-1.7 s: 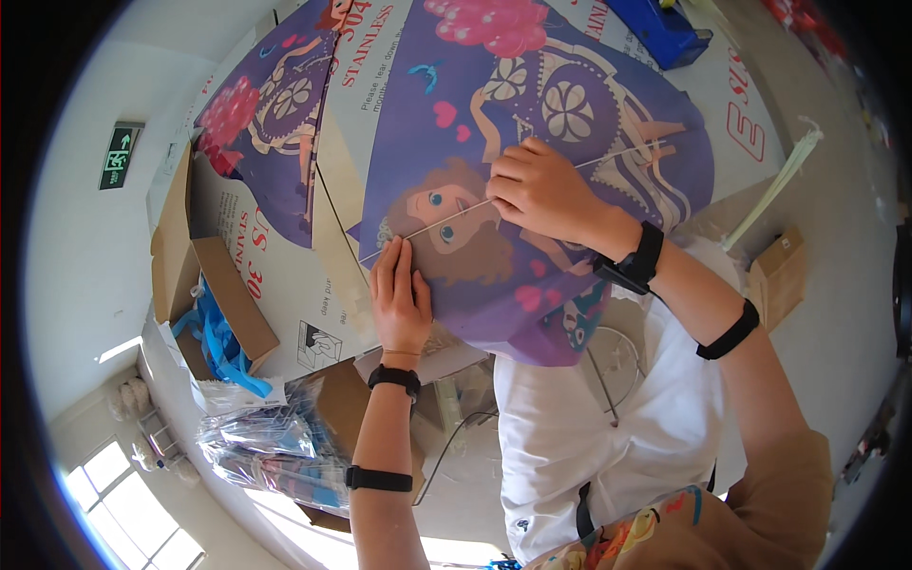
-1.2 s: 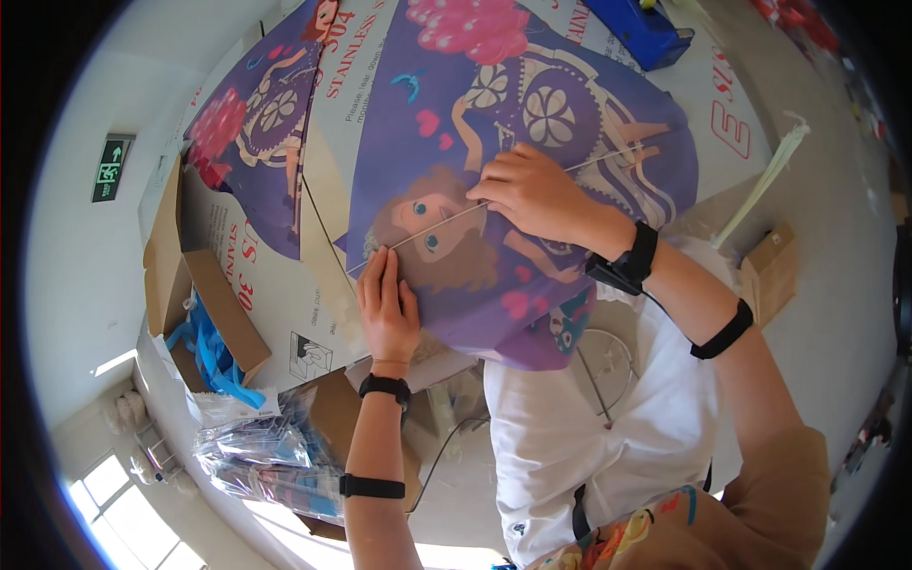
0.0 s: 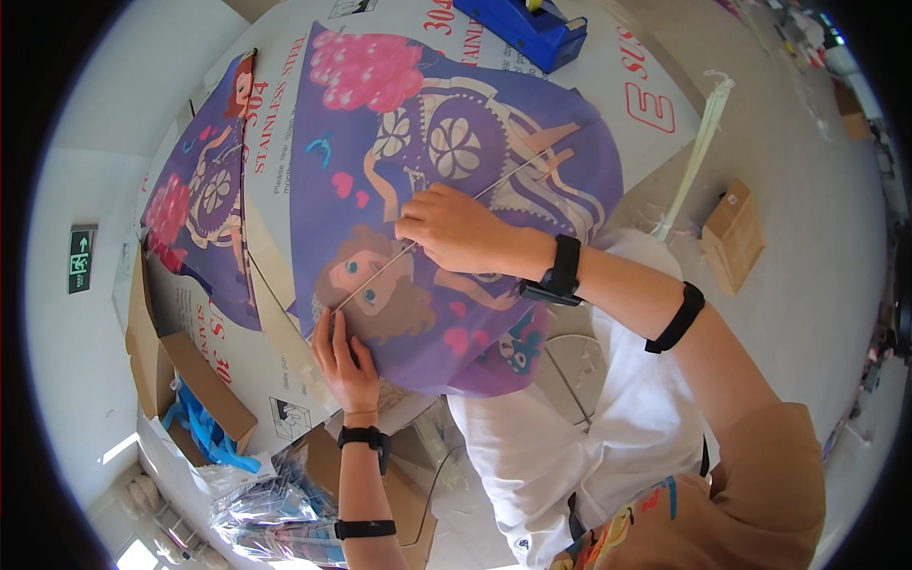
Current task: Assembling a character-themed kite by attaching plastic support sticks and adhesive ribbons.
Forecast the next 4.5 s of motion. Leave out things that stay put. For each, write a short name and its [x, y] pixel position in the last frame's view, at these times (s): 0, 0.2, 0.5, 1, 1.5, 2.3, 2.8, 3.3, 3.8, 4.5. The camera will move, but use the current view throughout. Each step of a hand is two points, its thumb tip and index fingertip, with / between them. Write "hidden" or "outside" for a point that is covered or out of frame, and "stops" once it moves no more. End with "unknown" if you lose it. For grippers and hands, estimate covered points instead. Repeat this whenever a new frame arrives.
thin white plastic support stick: [410, 247] [410, 245] [416, 243] [415, 238] [418, 237] [432, 225] [434, 224] [438, 222] [432, 225] [443, 220]
right hand: [421, 242]/[411, 237] [424, 241]/[412, 236] [474, 200]/[450, 189] [538, 278]/[520, 266] [502, 285]/[484, 272] [507, 272]/[494, 256] [498, 230]/[494, 196] [503, 231]/[496, 195] [473, 247]/[450, 219] [587, 161]/[571, 146]

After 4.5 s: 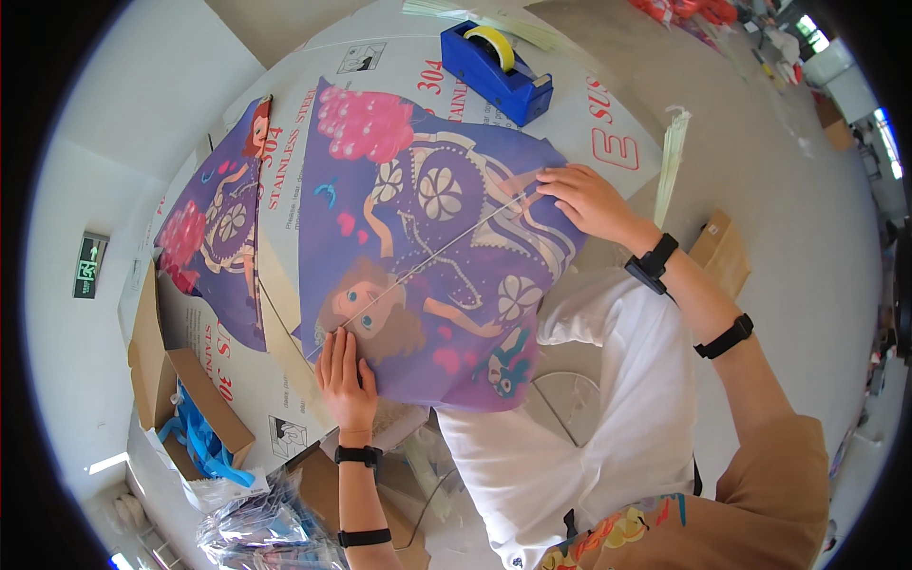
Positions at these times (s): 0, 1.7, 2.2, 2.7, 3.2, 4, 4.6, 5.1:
long strip of clear adhesive tape: hidden [647, 188] [620, 190] [630, 189] [627, 193] [417, 288] [422, 271] [424, 270]
left hand: [358, 359]/[349, 335] [534, 167]/[540, 154] [524, 89]/[523, 99] [532, 96]/[528, 106] [483, 104]/[479, 99] [282, 410]/[282, 389] [293, 375]/[295, 376] [302, 364]/[309, 368]
right hand: [559, 202]/[544, 190] [729, 275]/[718, 281] [699, 291]/[693, 295] [717, 287]/[715, 292] [729, 285]/[723, 287] [534, 209]/[535, 209] [530, 197]/[530, 189] [528, 196]/[536, 183]

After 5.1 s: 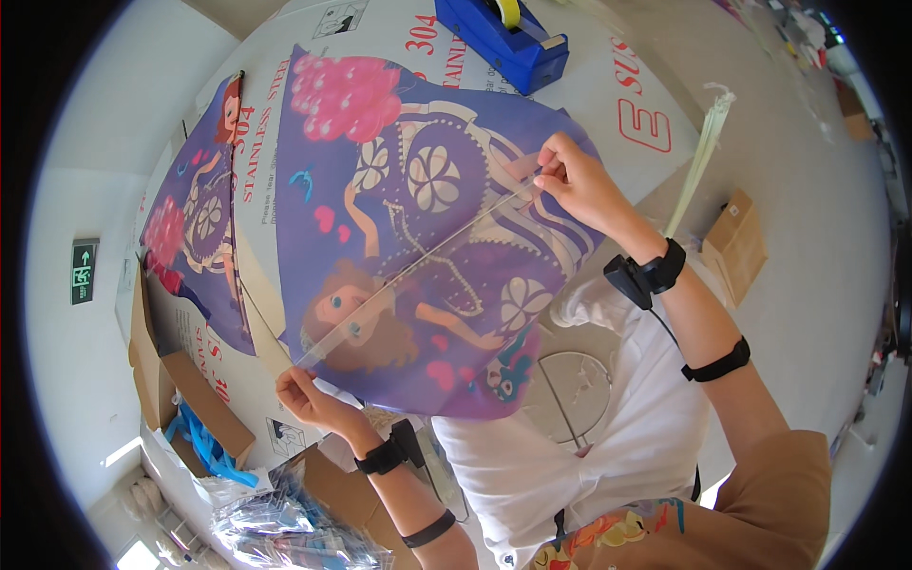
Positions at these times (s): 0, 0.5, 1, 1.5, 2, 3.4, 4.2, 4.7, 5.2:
long strip of clear adhesive tape: [415, 269] [411, 269] [413, 265] [416, 263] [417, 259] [419, 256] [416, 259] [418, 258] [429, 246]
left hand: [291, 372]/[299, 375] [306, 360]/[309, 363] [305, 359]/[308, 362] [306, 356]/[309, 356] [309, 353]/[311, 356] [312, 349]/[312, 351] [313, 343]/[314, 349] [315, 342]/[316, 349] [320, 337]/[319, 345]
right hand: [539, 178]/[548, 163] [539, 175]/[548, 160] [537, 173]/[544, 162] [537, 168]/[545, 157] [535, 167]/[541, 152] [539, 166]/[546, 145] [538, 162]/[547, 145] [541, 160]/[549, 146] [557, 150]/[569, 132]

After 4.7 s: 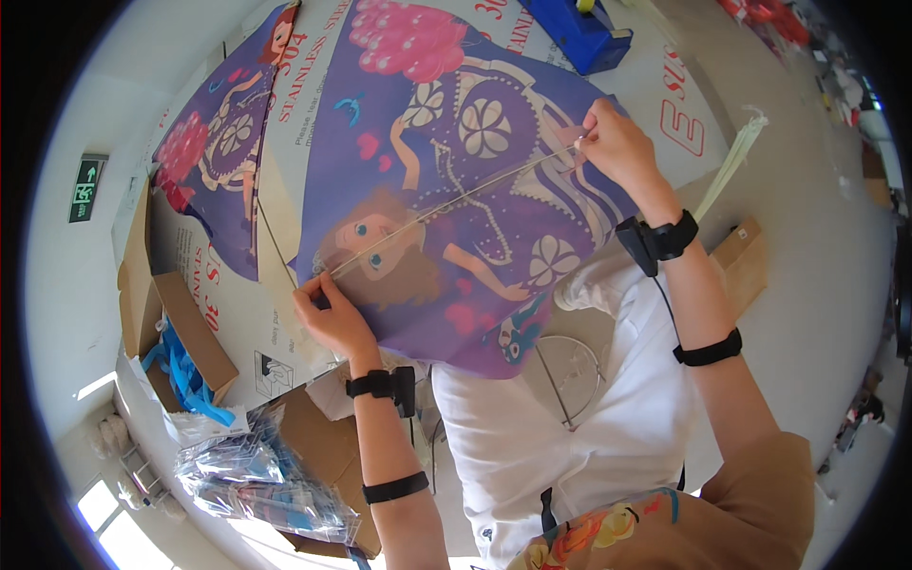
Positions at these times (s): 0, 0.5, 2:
right hand: [582, 137]/[592, 126] [596, 133]/[610, 118] [399, 208]/[395, 212]

